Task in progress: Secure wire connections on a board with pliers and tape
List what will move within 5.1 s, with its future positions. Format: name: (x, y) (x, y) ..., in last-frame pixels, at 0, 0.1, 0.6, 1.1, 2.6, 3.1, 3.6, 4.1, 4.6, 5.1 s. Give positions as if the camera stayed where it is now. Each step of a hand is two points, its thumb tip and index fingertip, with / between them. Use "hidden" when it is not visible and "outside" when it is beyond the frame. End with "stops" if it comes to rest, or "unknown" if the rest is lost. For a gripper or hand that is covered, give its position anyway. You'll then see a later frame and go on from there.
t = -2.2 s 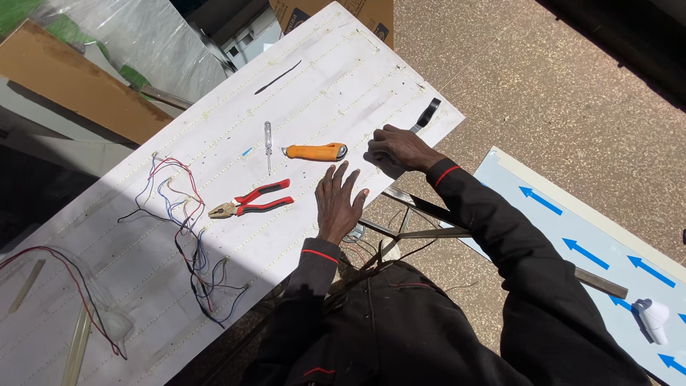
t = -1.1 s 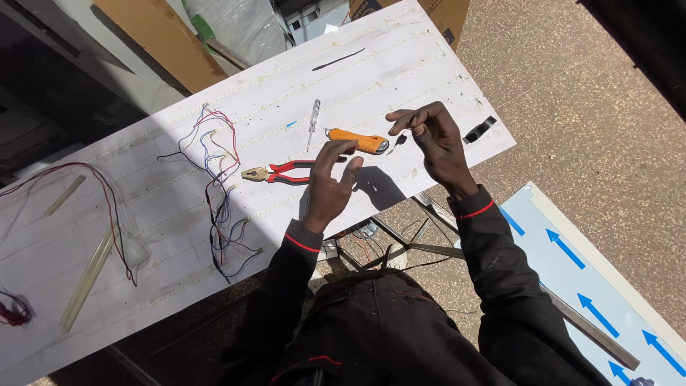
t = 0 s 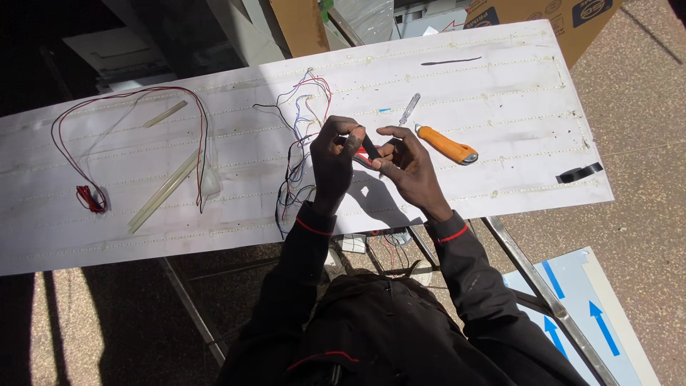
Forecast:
short piece of black tape: (370, 147) (365, 150) (337, 176) (316, 172) (318, 140) (295, 137) (290, 144) (293, 146) (284, 140) (275, 134)
bundle of red, blue and black wires: (297, 148) (297, 148) (297, 148) (297, 148) (302, 157) (297, 161) (294, 163) (293, 161) stops
left hand: (359, 127)/(360, 131) (350, 126)/(353, 131) (334, 160)/(335, 160) (261, 161)/(249, 136) (293, 149)/(298, 139) (288, 144)/(295, 142) (288, 152)/(284, 141) (291, 151)/(291, 144) (290, 149)/(292, 146) (289, 139)/(294, 145)
right hand: (373, 163)/(378, 131) (371, 167)/(372, 141) (344, 153)/(331, 164) (320, 176)/(320, 175) (320, 138)/(318, 143) (298, 139)/(294, 141) (297, 145)/(290, 146) (299, 147)/(292, 149) (277, 132)/(286, 143) (286, 133)/(270, 112)

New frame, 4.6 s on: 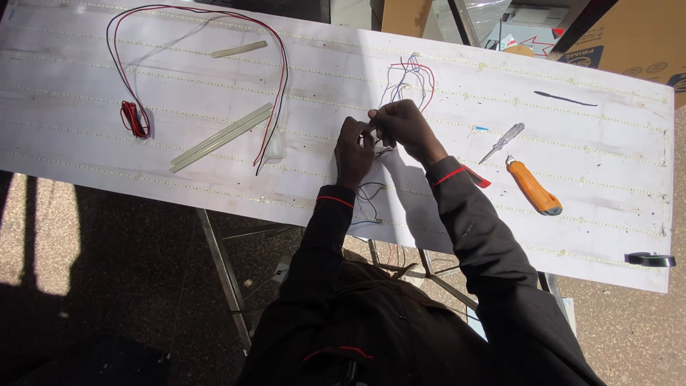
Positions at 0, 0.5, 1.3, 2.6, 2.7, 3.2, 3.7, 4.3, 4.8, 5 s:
short piece of black tape: (365, 122) (360, 114) (385, 117) (388, 115) (388, 114) (385, 121) (386, 118) (383, 123) hidden hidden
bundle of red, blue and black wires: (378, 150) (377, 146) (392, 138) (393, 140) (394, 139) (391, 139) (393, 139) (387, 140) (398, 139) (397, 140)
left hand: (367, 134)/(372, 131) (370, 122)/(373, 130) (380, 124)/(384, 120) (381, 132)/(386, 136) (383, 135)/(385, 136) (381, 125)/(380, 122) (377, 118)/(385, 107) (381, 119)/(378, 128) (385, 120)/(388, 116) (389, 125)/(388, 122)
right hand: (368, 114)/(372, 128) (375, 117)/(367, 89) (394, 115)/(390, 116) (390, 108)/(387, 108) (391, 108)/(386, 112) (393, 121)/(392, 75) (393, 113)/(389, 112) (391, 125)/(392, 125) (396, 119)/(398, 106) (396, 119)/(395, 118)

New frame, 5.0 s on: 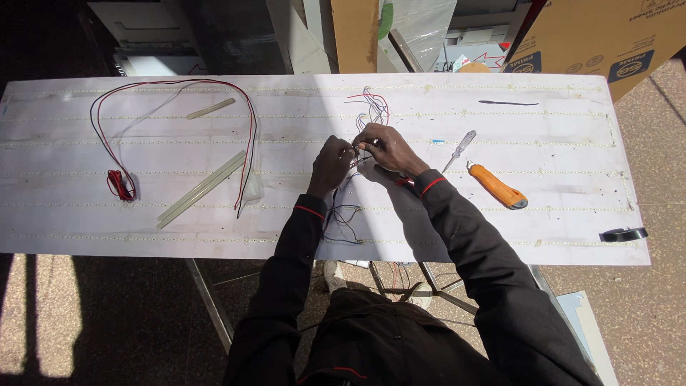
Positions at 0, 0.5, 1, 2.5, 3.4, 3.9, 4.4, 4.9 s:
short piece of black tape: hidden hidden (332, 138) (353, 149) (355, 155) (347, 139) (351, 139) (356, 154)
left hand: (353, 151)/(352, 149) (354, 151)/(356, 140) (344, 139)/(344, 155) (356, 153)/(346, 143) (348, 159)/(356, 156) (346, 143)/(347, 149) (349, 153)/(353, 147) (351, 158)/(357, 158)
right hand: (355, 144)/(355, 144) (353, 141)/(352, 140) (351, 154)/(347, 134) (370, 162)/(365, 160) (356, 149)/(357, 152) (359, 151)/(356, 151) (356, 150)/(360, 155) (358, 161)/(362, 157)

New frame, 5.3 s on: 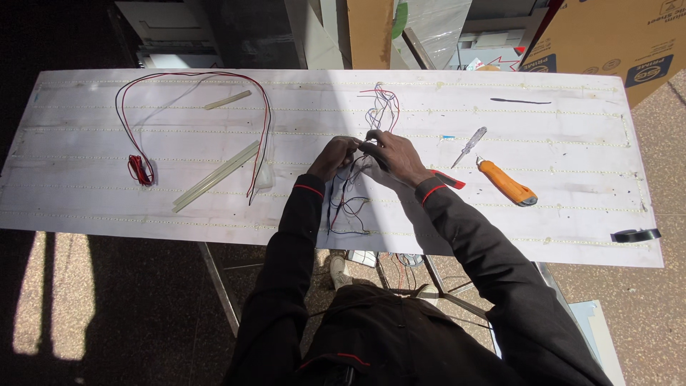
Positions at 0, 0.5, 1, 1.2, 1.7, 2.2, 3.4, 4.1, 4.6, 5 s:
left hand: (358, 145)/(361, 148) (363, 153)/(365, 151) (364, 147)/(364, 142) (361, 146)/(367, 145) (374, 152)/(377, 151) (360, 147)/(367, 147) (365, 151)/(367, 150) (366, 152)/(365, 158) (360, 151)/(361, 146) (358, 145)/(356, 145)
right hand: (368, 151)/(361, 148) (366, 139)/(368, 141) (371, 140)/(361, 122) (376, 139)/(363, 125) (377, 125)/(379, 122) (374, 138)/(369, 135) (371, 136)/(367, 129) (369, 142)/(367, 131) (410, 136)/(404, 123) (456, 178)/(453, 172)

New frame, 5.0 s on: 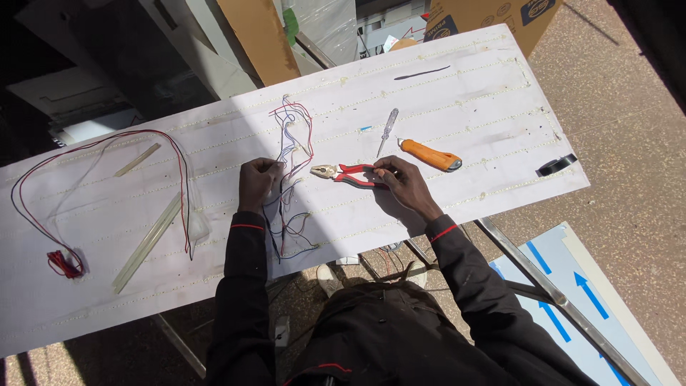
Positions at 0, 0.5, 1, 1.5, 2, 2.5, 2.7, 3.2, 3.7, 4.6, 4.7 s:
roll of black electrical tape: (558, 164) (558, 164) (564, 160) (468, 178) (391, 195) (388, 192) (400, 215) (483, 210) (497, 169) (479, 176) (479, 175)
left hand: (283, 165)/(281, 166) (386, 184)/(398, 176) (433, 213)/(439, 211) (448, 190)/(441, 168) (377, 180)/(380, 185) (282, 176)/(285, 179) (291, 172)/(296, 175) (280, 198)/(285, 202) (340, 210)/(338, 212) (345, 213)/(338, 214) (348, 218)/(350, 211)
right hand: (379, 170)/(375, 164) (469, 181)/(465, 177) (562, 166)/(558, 161) (469, 185)/(471, 177) (395, 209)/(390, 202) (394, 202)/(390, 198) (414, 222)/(409, 230) (518, 211)/(495, 222) (479, 170)/(489, 174) (463, 177)/(478, 177) (462, 178)/(477, 178)

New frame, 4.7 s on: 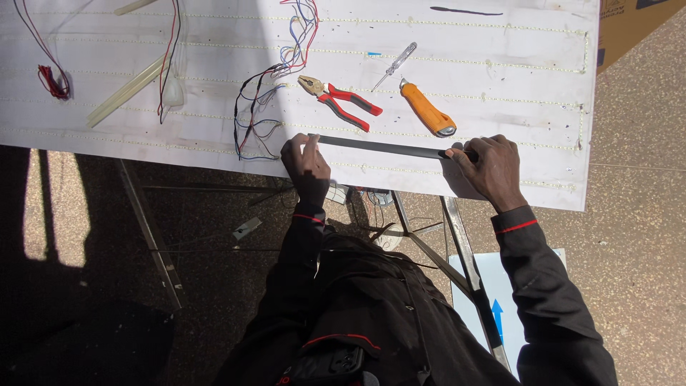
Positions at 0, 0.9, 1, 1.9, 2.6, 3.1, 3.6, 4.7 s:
orange utility knife: (428, 109) (428, 109) (428, 109) (426, 107) (407, 106) (368, 156) (374, 170) (391, 180)
left hand: (315, 143)/(319, 138) (455, 191)/(428, 148) (473, 196)/(446, 151) (338, 155)/(310, 135) (327, 175)/(317, 143) (342, 193)/(354, 158) (350, 186)/(362, 154) (375, 207)/(388, 182)
right hand: (449, 150)/(466, 157) (456, 158)/(459, 147) (455, 157)/(458, 141) (440, 121)/(448, 106) (410, 114)/(401, 100) (361, 172)/(377, 158) (368, 189)/(382, 170) (382, 198)/(400, 181)

